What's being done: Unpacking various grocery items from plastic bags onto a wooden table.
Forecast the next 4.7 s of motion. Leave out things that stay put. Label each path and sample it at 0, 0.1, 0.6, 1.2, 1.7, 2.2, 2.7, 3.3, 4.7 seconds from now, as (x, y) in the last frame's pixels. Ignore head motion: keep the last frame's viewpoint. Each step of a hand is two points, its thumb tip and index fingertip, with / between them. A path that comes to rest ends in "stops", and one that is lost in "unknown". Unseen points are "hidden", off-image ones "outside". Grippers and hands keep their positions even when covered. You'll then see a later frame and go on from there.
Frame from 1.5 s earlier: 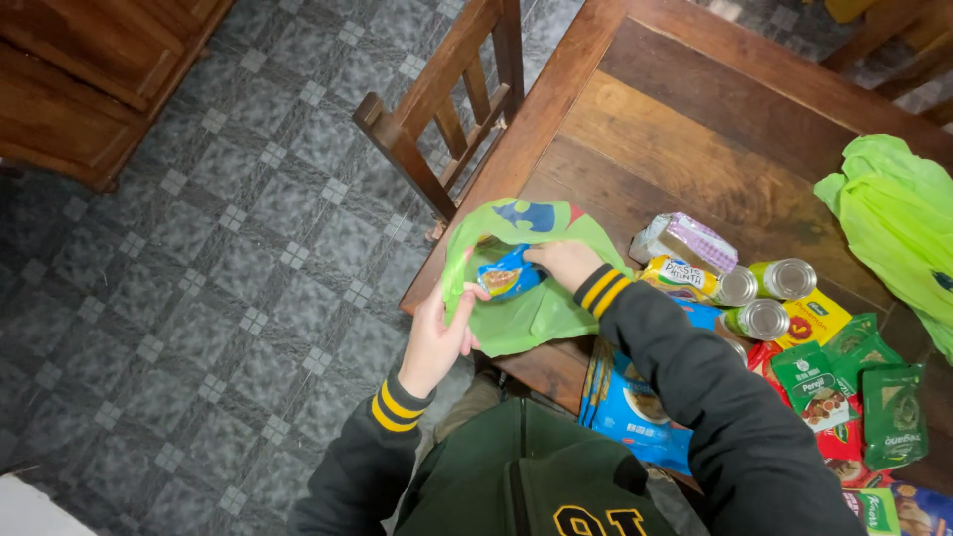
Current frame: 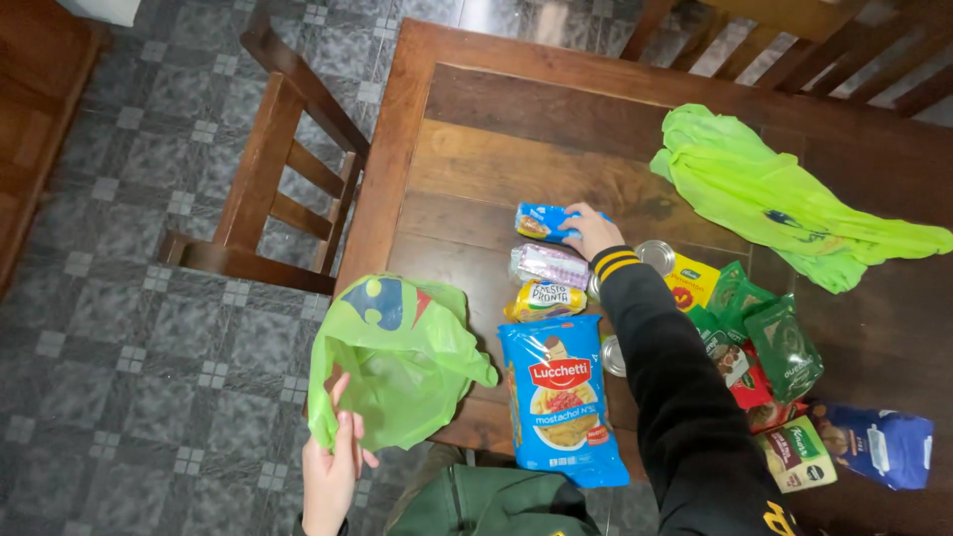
green plastic bag with blue and red logo: (399, 362) (396, 360) (389, 372) (387, 355) (341, 405) (367, 436) (375, 421) (340, 410) (367, 401)
small blue food packet: (546, 223) (546, 225) (574, 240) stops
yellow and white food packet: hidden hidden hidden (307, 380) (310, 391) (356, 417) (323, 419) (452, 277) (494, 296)
left hand: (346, 413)/(343, 377) (345, 411)/(342, 375) (324, 415)/(315, 382) (292, 446)/(270, 403) (301, 454)/(282, 408) (295, 451)/(271, 404) (291, 434)/(295, 396) (267, 456)/(264, 420) (273, 454)/(272, 420)
right hand: (568, 238)/(565, 228) (567, 248)/(563, 230) (509, 272)/(506, 267) (439, 308)/(444, 285) (371, 341)/(363, 333) (408, 360)/(405, 357) (449, 337)/(440, 321) (472, 252)/(472, 248) (452, 385)/(448, 337)

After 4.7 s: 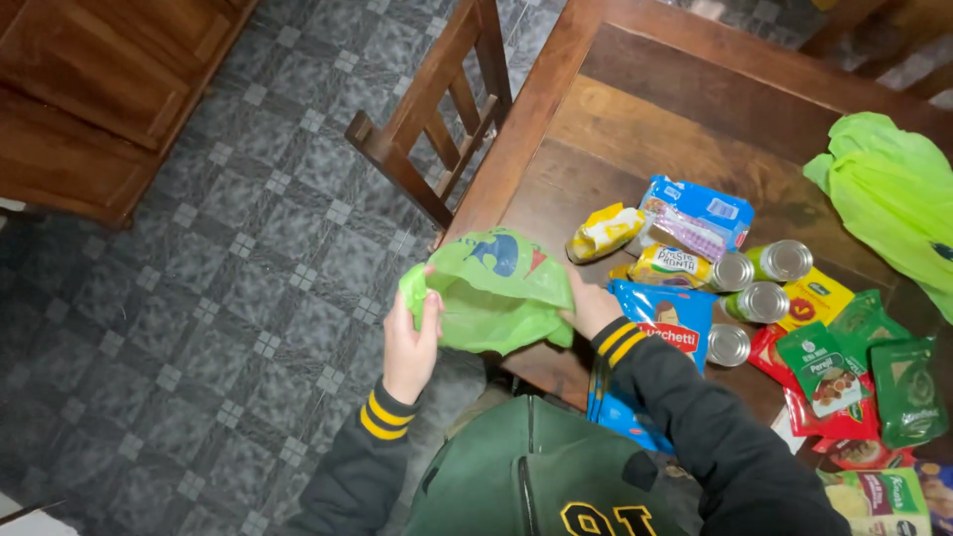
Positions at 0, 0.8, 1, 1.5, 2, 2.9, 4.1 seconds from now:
green plastic bag with blue and red logo: (494, 290) (559, 267) (637, 294) (711, 376) (741, 345) (749, 433) outside
left hand: (433, 294)/(434, 268) (594, 381)/(607, 300) (524, 334)/(537, 239) (616, 351)/(634, 337) (647, 362)/(666, 360) (604, 392)/(607, 397) (641, 386)/(647, 378)
right hand: (559, 309)/(565, 265) (622, 303)/(613, 268) (750, 302)/(722, 275) (895, 381)/(886, 356) (880, 438)/(827, 394) (902, 438)/(879, 443) (899, 313)/outside

